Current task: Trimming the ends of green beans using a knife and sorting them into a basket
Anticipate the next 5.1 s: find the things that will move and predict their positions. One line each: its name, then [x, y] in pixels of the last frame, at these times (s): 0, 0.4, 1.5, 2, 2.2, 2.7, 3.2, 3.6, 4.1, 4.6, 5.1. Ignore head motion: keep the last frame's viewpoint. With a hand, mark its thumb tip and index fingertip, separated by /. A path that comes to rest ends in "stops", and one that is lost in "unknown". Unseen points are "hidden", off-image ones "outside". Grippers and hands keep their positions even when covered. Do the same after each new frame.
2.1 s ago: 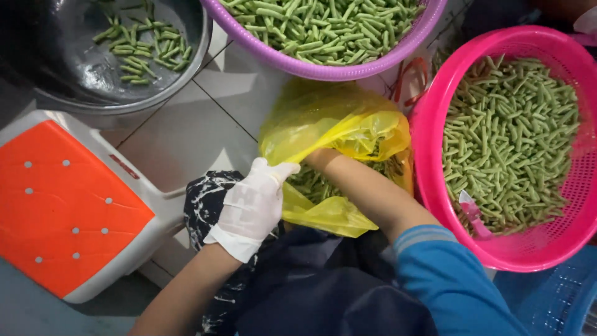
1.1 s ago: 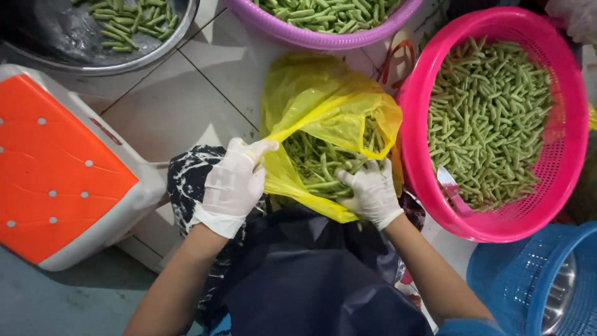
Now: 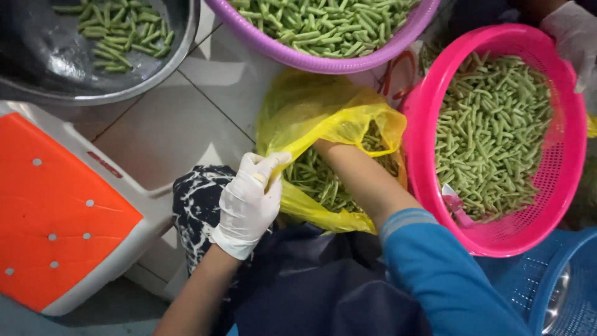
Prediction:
yellow plastic bag of beans: [330, 147] [340, 168] [349, 175] [335, 171] [326, 159] [312, 152] [321, 174] stops
knife with pink handle: [455, 205] [455, 205] [455, 205] [455, 205] [455, 205] [455, 205] [455, 205] [456, 201] [490, 196] [411, 197] [403, 221]
green bean: hidden hidden hidden hidden hidden hidden hidden hidden [397, 228] [365, 220] [365, 215]
left hand: [278, 176]/[289, 160] [285, 195]/[297, 177] [329, 202]/[325, 173] [377, 228]/[372, 188] [358, 266]/[373, 237] [325, 224]/[324, 225] [318, 249]/[326, 242] [376, 227]/[375, 233] [394, 231]/[405, 217] [368, 223]/[365, 200] [354, 227]/[356, 215]
right hand: [301, 160]/[300, 149] [308, 182]/[308, 173] [377, 245]/[352, 225] [420, 240]/[412, 226] [407, 237]/[397, 223] [353, 243]/[351, 240] [381, 271]/[379, 257] [457, 220]/[464, 213] [487, 222]/[493, 209] [406, 218]/[408, 210] [396, 238]/[400, 215]

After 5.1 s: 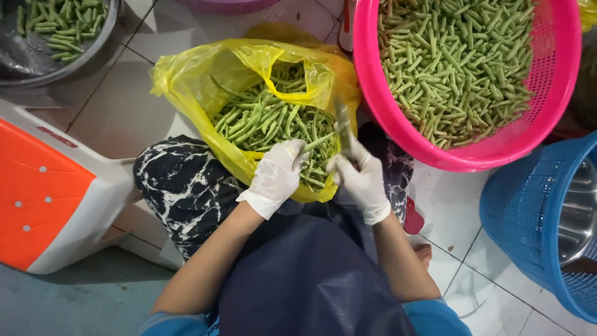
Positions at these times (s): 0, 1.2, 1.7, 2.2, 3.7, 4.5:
knife with pink handle: [344, 135] [324, 147] [354, 151] [345, 136] [368, 144] [321, 128]
green bean: [315, 145] [300, 155] [221, 131] [298, 159] [230, 132] [299, 158]
left hand: [305, 158]/[307, 147] [298, 157]/[298, 147] [213, 131]/[216, 124] [268, 157]/[277, 129] [226, 124]/[237, 116] [294, 165]/[291, 163]
right hand: [339, 154]/[340, 130] [337, 145]/[308, 163] [358, 139]/[334, 152] [316, 148]/[317, 146] [366, 145]/[342, 142] [315, 145]/[316, 128]

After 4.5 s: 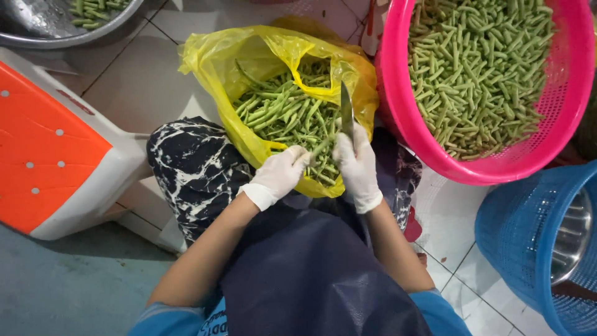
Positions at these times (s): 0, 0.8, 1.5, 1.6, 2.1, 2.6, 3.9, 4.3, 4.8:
knife with pink handle: [348, 121] [451, 101] [329, 143] [324, 144] [348, 131] [400, 139] [339, 150] [440, 128] [399, 122]
green bean: [319, 149] [324, 156] [322, 167] [320, 166] [331, 160] hidden hidden hidden hidden
left hand: [312, 156]/[308, 155] [314, 160]/[317, 136] [317, 161]/[319, 163] [317, 164]/[319, 162] [329, 172]/[329, 160] [320, 162]/[319, 161] [291, 131]/[290, 128] [327, 147]/[312, 122] [306, 112]/[304, 115]
right hand: [340, 137]/[342, 121] [419, 125]/[440, 116] [332, 159]/[330, 132] [330, 160]/[331, 149] [352, 143]/[331, 156] [414, 123]/[371, 135] [325, 168]/[331, 149] [402, 120]/[420, 111] [377, 129]/[380, 122]

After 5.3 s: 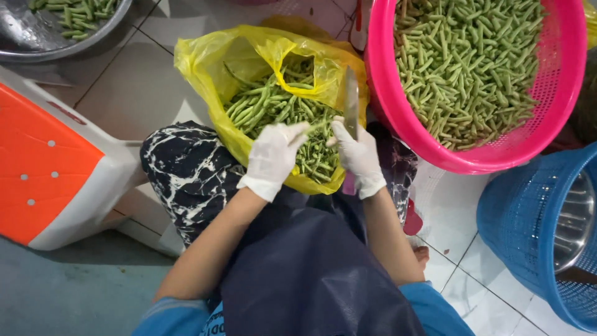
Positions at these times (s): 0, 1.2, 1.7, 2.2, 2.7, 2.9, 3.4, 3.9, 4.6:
knife with pink handle: [351, 121] [330, 123] [328, 128] [371, 150] [331, 119] [344, 119] [318, 150] [321, 134] [466, 105]
green bean: [303, 131] [315, 140] [315, 149] [249, 112] [305, 144] [314, 149] [307, 165] [319, 164] [312, 164]
left hand: [305, 136]/[308, 128] [314, 151]/[309, 144] [311, 152]/[308, 152] [239, 102]/[255, 93] [305, 152]/[296, 119] [312, 158]/[317, 150] [306, 155]/[306, 157] [323, 166]/[320, 162] [314, 168]/[320, 159]
right hand: [333, 124]/[334, 120] [337, 139]/[320, 139] [338, 140]/[319, 149] [380, 138]/[351, 149] [309, 137]/[314, 134] [324, 132]/[327, 139] [314, 158]/[308, 135] [333, 147]/[328, 150] [484, 96]/[484, 59]

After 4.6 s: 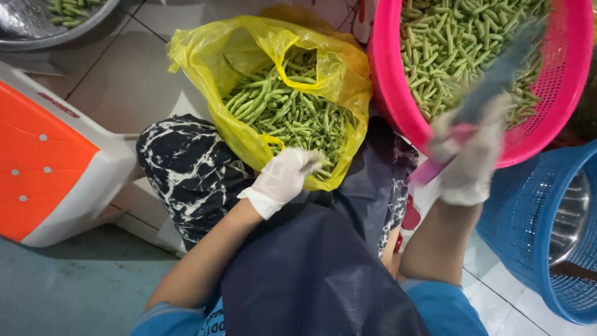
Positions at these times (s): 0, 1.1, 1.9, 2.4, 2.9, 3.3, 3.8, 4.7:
knife with pink handle: [478, 105] [336, 103] [345, 111] [294, 103] [333, 118] [311, 123] [297, 124] [299, 93]
left hand: [317, 165]/[323, 156] [286, 125]/[284, 122] [289, 131]/[284, 113] [271, 134]/[269, 128] [268, 133]/[267, 118] [275, 141]/[272, 132] [264, 153]/[265, 156] [265, 153]/[276, 133]
right hand: [498, 95]/[498, 57] [318, 121]/[324, 113] [334, 118]/[336, 102] [280, 113]/[292, 109] [310, 149]/[321, 141] [304, 130]/[301, 117] [296, 134]/[296, 127] [303, 116]/[311, 109]

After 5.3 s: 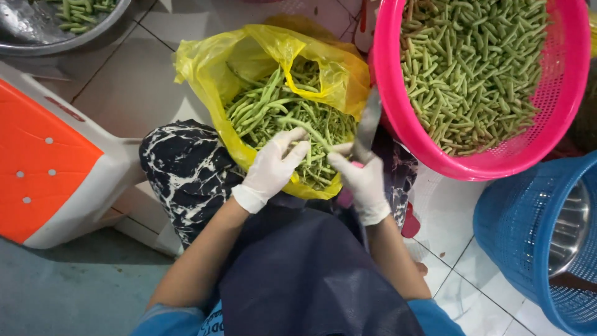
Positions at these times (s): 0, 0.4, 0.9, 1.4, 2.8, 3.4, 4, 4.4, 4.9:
knife with pink handle: [364, 140] [336, 138] [327, 130] [333, 152] [357, 116] [381, 123] [339, 143] [387, 120] [282, 106]
green bean: [308, 131] [302, 136] [312, 147] [309, 153] [321, 146] [318, 153] [321, 166] hidden hidden
left hand: [307, 142]/[306, 133] [306, 137]/[308, 131] [310, 152]/[307, 148] [314, 151]/[311, 147] [310, 161]/[312, 156] [313, 165]/[317, 151] [313, 165]/[314, 170] [331, 183]/[333, 180] [301, 164]/[295, 158]
right hand: [327, 155]/[333, 147] [328, 154]/[325, 163] [341, 144]/[325, 134] [346, 147]/[317, 161] [346, 129]/[337, 126] [359, 138]/[359, 131] [329, 156]/[331, 119] [367, 133]/[371, 132] [277, 113]/[272, 102]

